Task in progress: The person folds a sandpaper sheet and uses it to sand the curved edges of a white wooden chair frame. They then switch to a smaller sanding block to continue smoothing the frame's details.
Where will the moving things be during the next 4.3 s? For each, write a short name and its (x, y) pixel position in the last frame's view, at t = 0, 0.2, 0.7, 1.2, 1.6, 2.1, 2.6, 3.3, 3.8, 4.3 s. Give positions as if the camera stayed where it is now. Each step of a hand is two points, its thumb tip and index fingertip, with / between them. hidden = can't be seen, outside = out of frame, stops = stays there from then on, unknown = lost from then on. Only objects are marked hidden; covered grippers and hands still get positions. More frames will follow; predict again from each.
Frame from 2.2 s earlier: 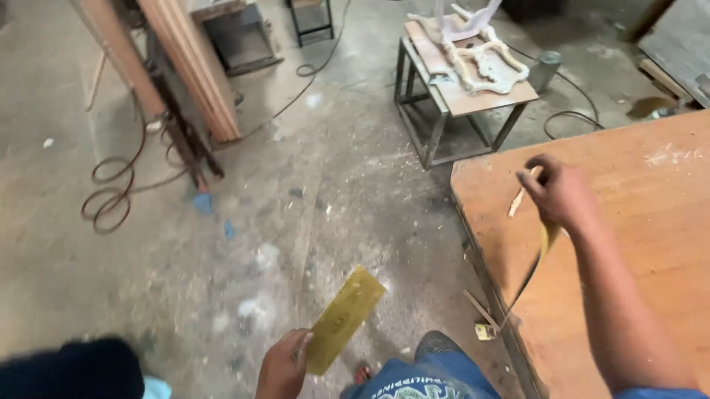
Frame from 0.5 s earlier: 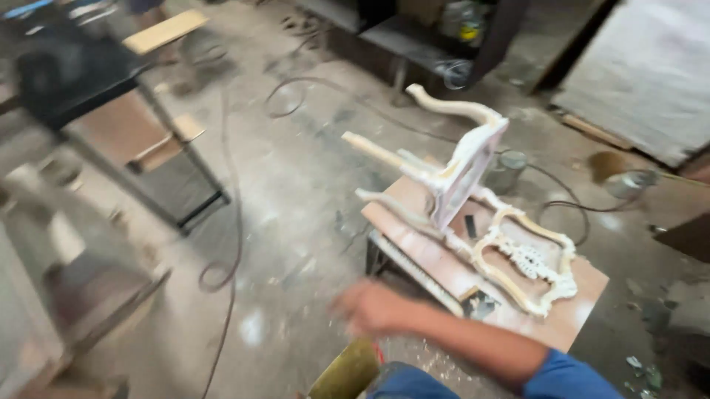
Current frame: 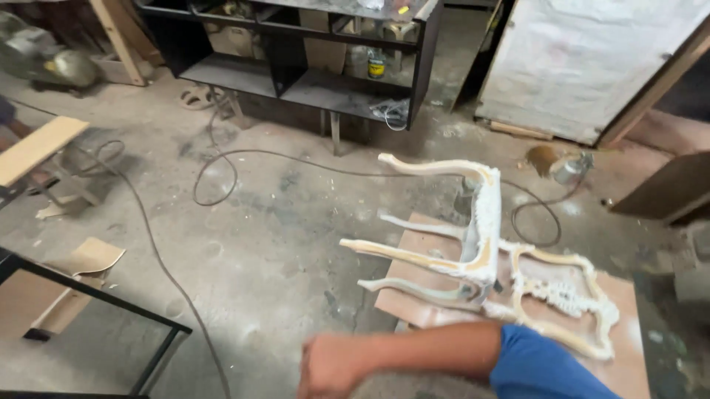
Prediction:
yellow sandpaper piece, folded: hidden hidden (281, 189) (319, 177) (339, 149) (375, 163) (414, 151) (384, 119) (387, 120) (427, 87)
right hand: outside/(318, 387) (336, 243)/(351, 240) (308, 207)/(303, 205) (333, 170)/(341, 172) (418, 213)/(424, 200) (383, 161)/(387, 169) (436, 165)/(456, 182) (387, 109)/(382, 123) (395, 132)/(400, 140) (440, 92)/(446, 93)

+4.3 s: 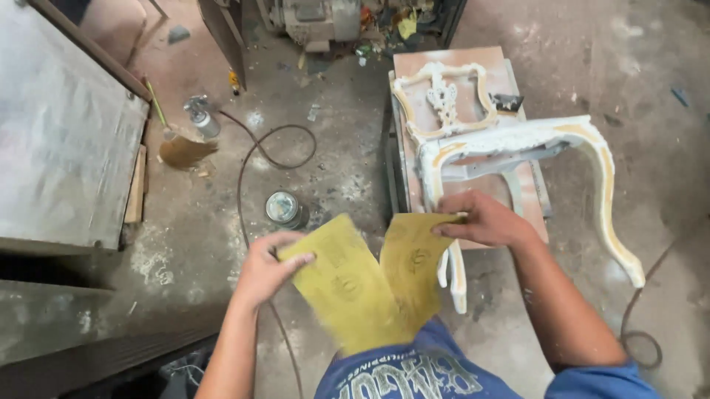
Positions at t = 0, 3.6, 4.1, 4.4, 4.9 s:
yellow sandpaper piece, folded: (416, 266) (466, 102) (423, 178) (414, 66) (431, 18)
yellow sandpaper sheet with black grit: hidden outside (456, 96) stops
yellow sandpaper half sheet: (342, 283) (449, 153) stops
left hand: (313, 255)/(308, 232) outside (409, 72)/(436, 85) (402, 60)/(462, 65) (444, 6)/(479, 21)
right hand: (439, 234)/(431, 224) (447, 85)/(458, 110) (381, 164)/(398, 183) (399, 67)/(426, 80) (443, 34)/(448, 41)

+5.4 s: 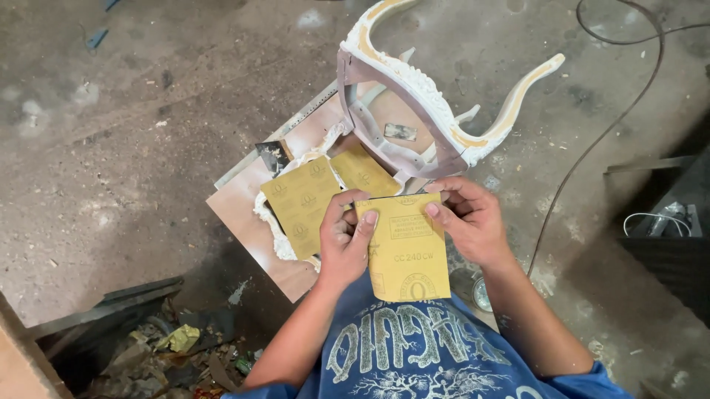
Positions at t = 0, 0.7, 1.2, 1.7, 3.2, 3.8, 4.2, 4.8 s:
yellow sandpaper piece, folded: (406, 247) (402, 256) (461, 260) (602, 257) (667, 44) (624, 42) (585, 79) (543, 181)
left hand: (363, 214)/(360, 199) (364, 222)/(364, 206) (432, 231)/(434, 216) (582, 227)/(567, 240) (655, 40)/(642, 65) (626, 62)/(633, 88) (596, 107)/(597, 131) (530, 187)/(523, 192)
right hand: (429, 206)/(429, 188) (427, 221)/(434, 199) (487, 231)/(494, 224) (627, 233)/(651, 217) (671, 19)/outside (613, 12)/outside (578, 43)/(579, 20) (545, 164)/(520, 141)

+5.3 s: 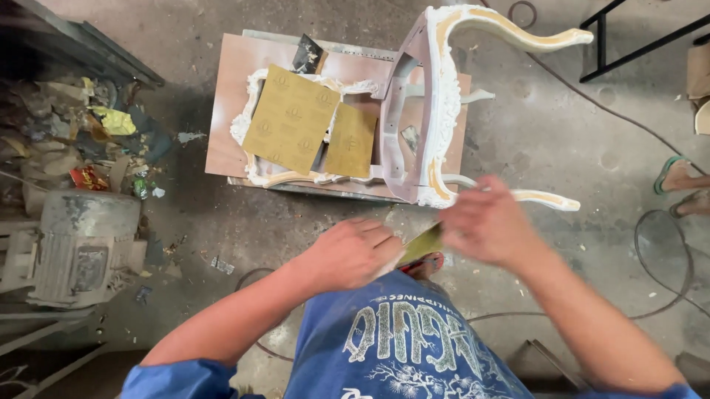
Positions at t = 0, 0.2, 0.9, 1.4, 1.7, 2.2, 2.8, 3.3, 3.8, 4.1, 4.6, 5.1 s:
yellow sandpaper piece, folded: (419, 245) (393, 249) (406, 227) (406, 263) (423, 257) (430, 217) (421, 226) (400, 244) (423, 226) (490, 212) (476, 238) (494, 228)
small yellow sandpaper piece: hidden hidden hidden hidden hidden hidden hidden hidden (371, 230) (311, 194) (311, 140) (311, 140)
left hand: (396, 260)/(385, 251) (353, 262)/(353, 260) (385, 269)/(372, 261) (399, 259)/(394, 256) (409, 264)/(396, 266) (406, 246)/(385, 260) (413, 211)/(409, 205) (404, 214)/(411, 219) (368, 218)/(361, 214) (304, 192)/(296, 154) (383, 201)/(383, 163) (511, 249)/(486, 162)
right hand: (439, 230)/(447, 225) (495, 210)/(490, 194) (456, 237)/(439, 223) (411, 261)/(419, 255) (433, 245)/(449, 258) (443, 212)/(451, 194) (431, 226)/(430, 222) (415, 224)/(415, 226) (436, 217)/(443, 221) (507, 214)/(502, 203) (486, 231)/(492, 210) (507, 239)/(507, 207)

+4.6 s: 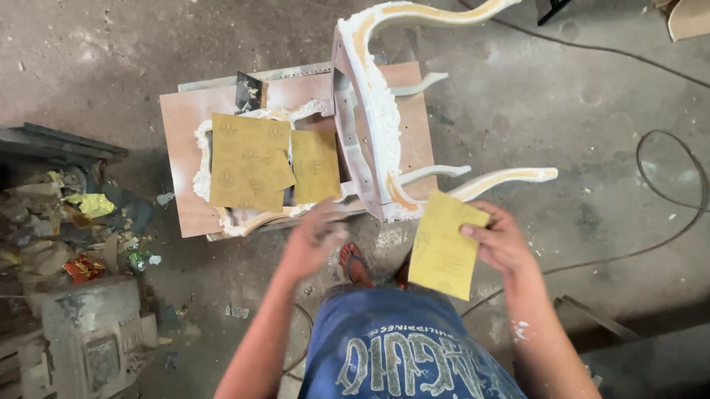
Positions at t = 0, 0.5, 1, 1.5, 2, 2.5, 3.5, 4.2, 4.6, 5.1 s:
yellow sandpaper piece, folded: (448, 244) (455, 241) (551, 236) (581, 252) (578, 271) (537, 282) (580, 263) (516, 272) (487, 260) (576, 221)
left hand: (343, 235)/(332, 195) (473, 265)/(424, 179) (570, 277)/(530, 184) (586, 256)/(553, 210) (565, 262)/(563, 233) (524, 268)/(519, 240) (558, 235)/(540, 266) (499, 268)/(468, 286) (470, 268)/(441, 285) (559, 247)/(537, 268)
right hand: (456, 234)/(458, 209) (473, 245)/(468, 208) (540, 233)/(538, 216) (572, 253)/(568, 242) (570, 244)/(566, 237) (534, 243)/(534, 255) (577, 225)/(576, 235) (543, 240)/(539, 252) (519, 232)/(509, 241) (610, 190)/(600, 204)

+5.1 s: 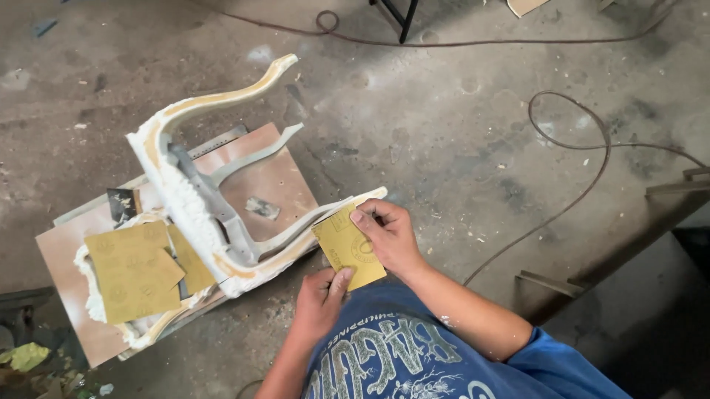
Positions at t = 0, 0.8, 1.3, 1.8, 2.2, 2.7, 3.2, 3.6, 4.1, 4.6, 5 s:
yellow sandpaper piece, folded: (349, 246) (380, 258) (393, 252) (413, 263) (397, 241) (393, 257) (390, 259) (396, 274) (354, 297) (317, 295) (300, 325)
left hand: (351, 273)/(343, 298) (374, 265)/(366, 266) (378, 272)/(384, 259) (402, 264)/(401, 282) (387, 259)/(379, 274) (391, 271)/(374, 275) (374, 286)/(372, 281) (391, 282)/(387, 285) (345, 320)/(345, 315) (320, 315)/(301, 275) (290, 327)/(299, 315)
right hand: (354, 213)/(356, 226) (393, 242)/(366, 230) (397, 232)/(409, 233) (411, 264)/(419, 249) (420, 192)/(399, 182) (399, 252)/(394, 244) (452, 159)/(466, 156) (403, 272)/(404, 263) (423, 195)/(434, 193) (334, 294)/(322, 284) (298, 323)/(303, 319)

